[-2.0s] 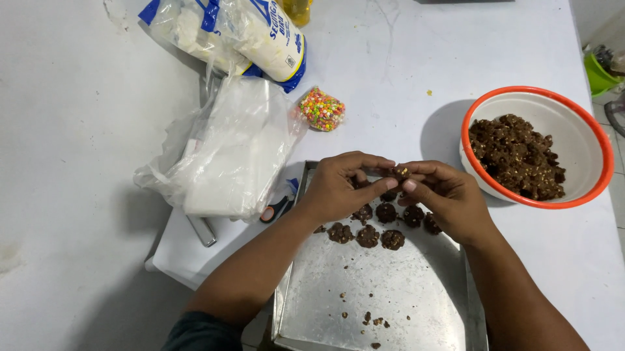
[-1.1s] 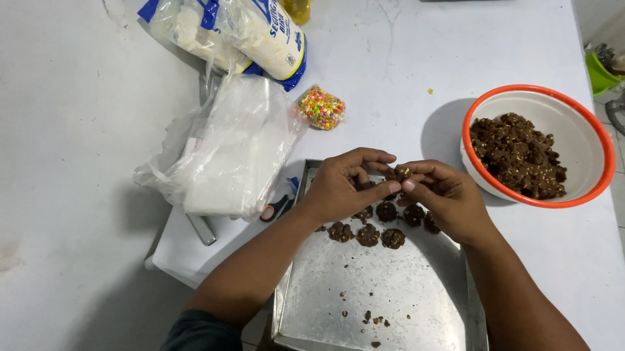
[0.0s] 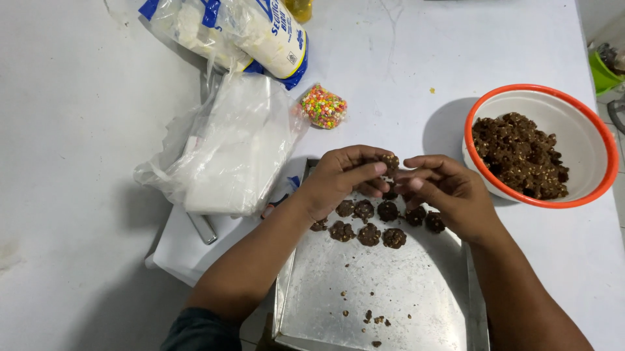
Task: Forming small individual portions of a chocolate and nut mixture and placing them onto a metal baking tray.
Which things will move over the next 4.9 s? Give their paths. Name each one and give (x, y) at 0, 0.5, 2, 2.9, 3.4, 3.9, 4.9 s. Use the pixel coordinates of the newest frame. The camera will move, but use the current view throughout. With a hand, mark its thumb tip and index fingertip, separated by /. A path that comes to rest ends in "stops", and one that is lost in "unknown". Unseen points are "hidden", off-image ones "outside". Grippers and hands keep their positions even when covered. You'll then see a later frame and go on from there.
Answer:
left hand: (381, 167)/(390, 157) (381, 162)/(390, 152) (380, 163)/(389, 147) (388, 175)/(397, 157) stops
right hand: (411, 182)/(407, 162) (544, 136)/(548, 123) (552, 157)/(554, 143) (405, 183)/(412, 174) (405, 181)/(406, 179) (404, 181)/(404, 182) (398, 185)/(411, 171)

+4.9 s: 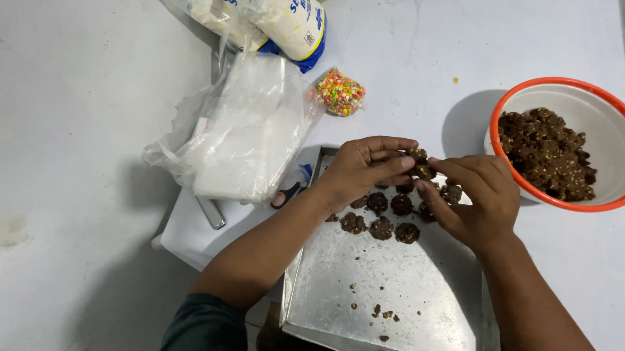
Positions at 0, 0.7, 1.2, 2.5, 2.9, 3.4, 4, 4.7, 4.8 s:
chocolate and nut cluster: (416, 160) (414, 156) (415, 164) (410, 168) (408, 169) (408, 171) (407, 171) (405, 161) (405, 162)
left hand: (409, 165)/(417, 146) (405, 156)/(415, 142) (411, 167)/(420, 152) (413, 177)/(420, 162) (413, 180)/(417, 166) (416, 181)/(420, 170) (414, 179)/(422, 166) (404, 152)/(413, 144) (403, 152)/(412, 143)
right hand: (419, 178)/(434, 164) (424, 175)/(436, 160) (423, 175)/(432, 158) (419, 185)/(428, 160) (417, 186)/(426, 166) (417, 187)/(428, 172) (419, 186)/(430, 171) (578, 135)/(590, 114) (527, 146)/(533, 131)

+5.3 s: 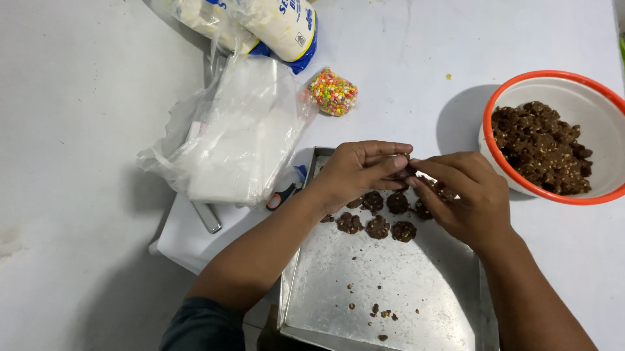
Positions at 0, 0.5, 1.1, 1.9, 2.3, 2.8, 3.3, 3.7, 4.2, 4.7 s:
chocolate and nut cluster: (402, 166) (401, 169) (410, 168) (414, 169) (408, 166) (409, 169) (407, 172) (409, 167) (417, 166) (452, 168)
left hand: (403, 163)/(412, 151) (402, 159)/(413, 147) (397, 152)/(416, 141) (407, 176)/(415, 158) (403, 170)/(410, 154) (404, 171)/(413, 156) (403, 189)/(405, 161) (403, 171)/(413, 153) (406, 173)/(408, 161) (388, 145)/(391, 128)
right hand: (413, 178)/(417, 164) (412, 176)/(416, 165) (413, 176)/(419, 158) (426, 168)/(412, 175) (426, 173)/(412, 166) (418, 178)/(419, 176) (414, 184)/(416, 180) (424, 169)/(417, 173) (430, 170)/(424, 173) (466, 171)/(455, 158)

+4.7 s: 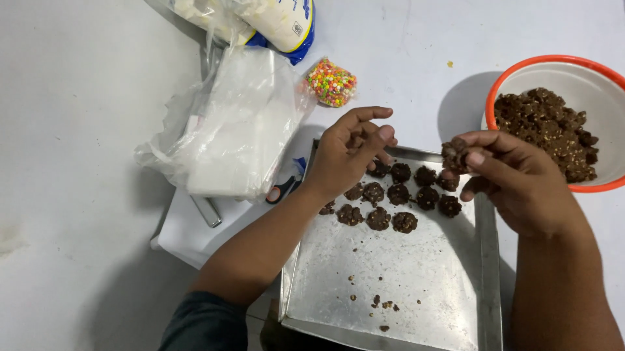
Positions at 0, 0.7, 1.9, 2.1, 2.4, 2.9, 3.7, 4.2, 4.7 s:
chocolate and nut cluster: (455, 156) (432, 227) stops
right hand: (469, 160)/(458, 146) (438, 243)/(433, 222) (559, 154)/(549, 142) (586, 149)/(575, 142) (568, 153)/(568, 140) (571, 154)/(569, 140) (591, 136)/(588, 139) (578, 160)/(577, 147) (566, 156)/(570, 147)

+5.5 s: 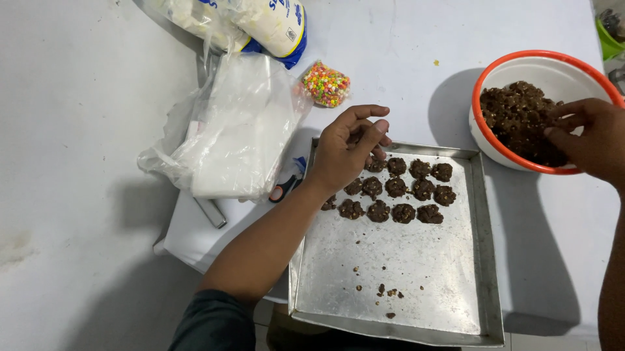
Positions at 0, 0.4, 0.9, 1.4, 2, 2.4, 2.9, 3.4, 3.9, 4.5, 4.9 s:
left hand: (383, 127)/(387, 115) (384, 127)/(389, 118) (388, 130)/(393, 124) stops
right hand: (551, 131)/(553, 115) (545, 146)/(545, 132) (431, 223)/(431, 210) (440, 229)/(439, 216) (439, 231)/(433, 217) (444, 232)/(435, 210) (442, 235)/(441, 219) (442, 237)/(436, 217) (440, 230)/(439, 208) (422, 225)/(420, 203) (422, 223)/(421, 209)

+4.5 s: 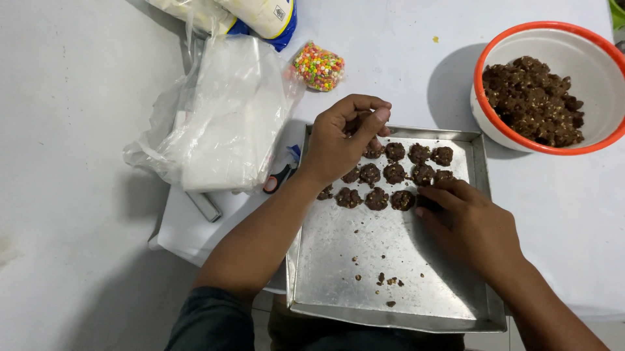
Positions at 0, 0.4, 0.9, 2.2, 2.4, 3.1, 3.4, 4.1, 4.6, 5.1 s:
left hand: (383, 115)/(387, 111) (382, 117)/(387, 110) (372, 112)/(380, 104) (312, 148)/(316, 157) (325, 155)/(317, 155) (313, 142)/(319, 141) (318, 136)/(327, 133) (312, 140)/(322, 145) (323, 140)/(312, 140) (357, 126)/(345, 124)
right hand: (420, 212)/(418, 190) (420, 210)/(419, 195) (420, 209)/(419, 198) (414, 136)/(407, 127) (413, 137)/(404, 130) (412, 143)/(402, 135) (413, 143)/(401, 136) (412, 145)/(401, 137) (418, 138)/(410, 132) (551, 92)/(562, 65)

